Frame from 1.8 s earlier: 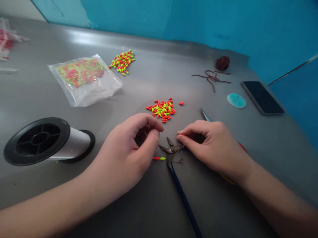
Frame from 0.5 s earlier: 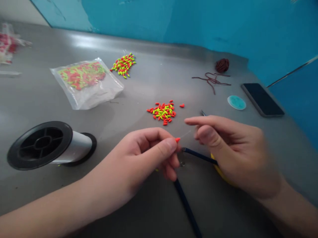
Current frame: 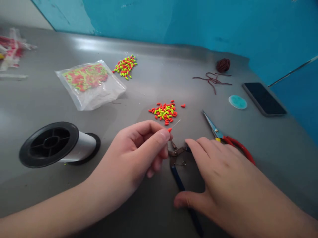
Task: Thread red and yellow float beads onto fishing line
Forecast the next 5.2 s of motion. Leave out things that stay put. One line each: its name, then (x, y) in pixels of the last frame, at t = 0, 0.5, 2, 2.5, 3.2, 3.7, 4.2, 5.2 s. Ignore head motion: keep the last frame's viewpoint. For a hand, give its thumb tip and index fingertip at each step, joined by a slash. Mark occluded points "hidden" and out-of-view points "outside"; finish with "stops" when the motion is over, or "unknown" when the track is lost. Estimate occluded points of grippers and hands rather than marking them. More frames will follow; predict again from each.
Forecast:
blue-handled pliers: (179, 160) (216, 140) (198, 169) (199, 170) (200, 162) (201, 161) (201, 162) (217, 139)
fishing line strung with beads: (168, 134) (166, 133) (176, 149) (178, 149) (181, 144) (181, 143) (181, 144) (175, 140)
red float bead: (170, 130) (168, 129) (178, 147) (178, 149) hidden hidden hidden hidden
left hand: (172, 130)/(168, 148) (169, 129)/(166, 146) (174, 153)/(172, 171) (180, 156)/(180, 166) (178, 147)/(179, 169) (180, 146)/(176, 171) (177, 149)/(172, 171) (169, 146)/(166, 164)
right hand: (178, 190)/(188, 161) (210, 140)/(201, 131) (181, 181)/(189, 193) (180, 172)/(194, 188) (176, 163)/(201, 181) (180, 159)/(192, 178) (178, 163)/(197, 181) (197, 137)/(216, 157)

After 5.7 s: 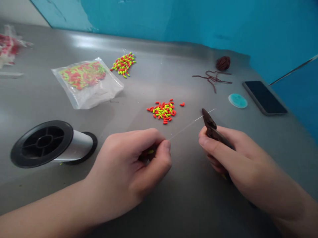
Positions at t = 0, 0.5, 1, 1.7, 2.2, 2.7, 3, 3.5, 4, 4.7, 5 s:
blue-handled pliers: (217, 136) (218, 134) (219, 134) (209, 147) (201, 171) (197, 169) (197, 167) (200, 160) (199, 158) (200, 156) (201, 155)
fishing line strung with beads: (171, 138) (170, 138) (169, 140) (158, 127) (161, 131) (172, 145) (170, 147) (166, 149) (172, 142) (174, 140) (174, 139)
left hand: (164, 144)/(158, 163) (164, 143)/(159, 162) (164, 147)/(160, 164) (158, 125)/(160, 144) (161, 130)/(165, 147) (166, 152)/(172, 164) (169, 150)/(174, 162) (174, 156)/(177, 156) (173, 149)/(177, 157) (172, 148)/(176, 156) (171, 148)/(173, 158)
right hand: (198, 131)/(213, 153) (200, 130)/(213, 152) (200, 130)/(214, 150) (189, 146)/(181, 155) (190, 182)/(182, 188) (181, 179)/(192, 195) (174, 171)/(193, 193) (175, 162)/(187, 184) (176, 160)/(197, 181) (181, 155)/(197, 178) (181, 152)/(196, 173)

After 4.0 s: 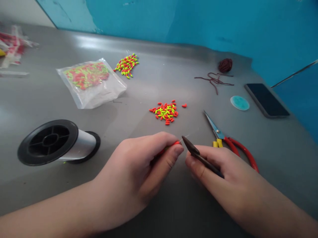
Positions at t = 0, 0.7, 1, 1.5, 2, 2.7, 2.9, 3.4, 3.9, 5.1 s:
blue-handled pliers: (202, 159) (202, 158) (204, 156) (204, 153) (205, 149) (206, 147) (206, 147) (206, 144) (204, 143) (202, 144)
fishing line strung with beads: (175, 143) (177, 141) (177, 141) (176, 138) (175, 135) (173, 133) (173, 133) (164, 137) (157, 145) (154, 147)
red float bead: (177, 142) (177, 141) (177, 140) (176, 139) (173, 136) (171, 134) (170, 134) (170, 134) (170, 136) (165, 137)
left hand: (176, 151)/(180, 159) (175, 149)/(178, 157) (174, 149)/(176, 159) (173, 147)/(173, 156) (171, 145)/(169, 153) (168, 142)/(167, 147) (168, 141)/(166, 148) (175, 145)/(173, 140) (153, 100)/(170, 132) (161, 120)/(170, 133)
right hand: (178, 161)/(199, 182) (183, 156)/(199, 179) (183, 153)/(198, 175) (186, 150)/(196, 171) (186, 147)/(202, 167) (186, 145)/(209, 164) (187, 144)/(210, 164) (189, 140)/(202, 160) (186, 141)/(199, 159) (183, 143)/(196, 160)

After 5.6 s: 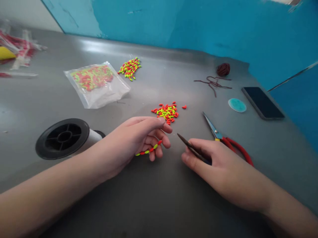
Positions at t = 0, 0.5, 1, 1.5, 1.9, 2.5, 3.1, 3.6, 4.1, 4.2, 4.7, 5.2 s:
blue-handled pliers: (196, 152) (190, 166) (191, 175) (190, 189) (188, 184) (169, 161) stops
fishing line strung with beads: (152, 149) (148, 174) (148, 170) (147, 165) (159, 155) (179, 149) (195, 152) (177, 136) (167, 129) (168, 130) stops
red float bead: (160, 143) (158, 170) (150, 169) (149, 164) hidden hidden hidden hidden hidden hidden hidden hidden
left hand: (169, 120)/(173, 133) (173, 129)/(179, 157) (188, 148)/(179, 165) (182, 137)/(178, 153) (178, 143)/(162, 155) (175, 148)/(152, 165) (204, 170)/(190, 155) (182, 137)/(170, 151) (165, 135)/(164, 142) (166, 137)/(163, 144) (168, 137)/(163, 146) (169, 136)/(164, 147)
right hand: (179, 153)/(193, 165) (174, 170)/(188, 181) (179, 182)/(175, 185) (184, 200)/(178, 197) (177, 197)/(173, 184) (180, 152)/(172, 142) (187, 153)/(182, 158) (198, 127)/(187, 130) (177, 101)/(169, 102) (174, 102)/(166, 104) (174, 106)/(166, 111) (163, 108)/(170, 108)

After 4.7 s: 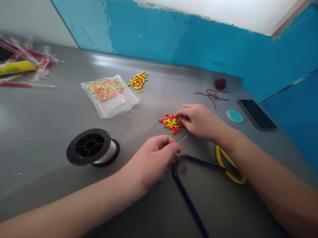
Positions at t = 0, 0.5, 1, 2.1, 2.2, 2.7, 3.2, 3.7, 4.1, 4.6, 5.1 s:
fishing line strung with beads: (181, 141) (181, 140) (183, 139) (194, 151) (194, 151) (194, 151) (194, 153) (195, 155) (183, 145) (180, 143) (181, 144)
yellow float bead: hidden (177, 119) (198, 116) (203, 144) (203, 145) (203, 145) (202, 147) (202, 147) (196, 145) (187, 144) (187, 144)
left hand: (180, 146)/(178, 154) (181, 145)/(178, 154) (185, 140)/(177, 155) (192, 155)/(189, 171) (190, 155)/(190, 171) (189, 156)/(190, 170) (190, 156)/(190, 170) (197, 161)/(192, 173) (179, 144)/(183, 145) (178, 141)/(180, 145) (178, 144)/(179, 149)
right hand: (182, 117)/(174, 121) (171, 118)/(177, 118) (198, 113)/(200, 116) (204, 141)/(204, 142) (205, 142)/(205, 143) (205, 142)/(204, 142) (202, 143)/(202, 145) (194, 147)/(194, 147) (195, 145)/(194, 151) (188, 146)/(185, 148) (188, 146)/(185, 150)

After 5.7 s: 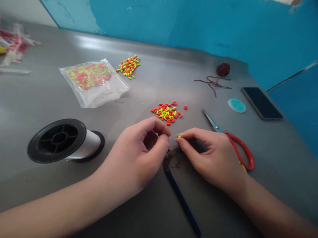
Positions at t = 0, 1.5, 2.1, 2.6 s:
fishing line strung with beads: (171, 137) (171, 140) (178, 142) (166, 124)
yellow float bead: (179, 136) (176, 141) (184, 140) (164, 121)
left hand: (167, 137)/(170, 142) (168, 141)/(170, 145) (179, 146)/(183, 143) (168, 126)/(168, 144)
right hand: (180, 139)/(176, 145) (179, 143)/(176, 148) (185, 143)/(178, 141) (165, 169)/(175, 128)

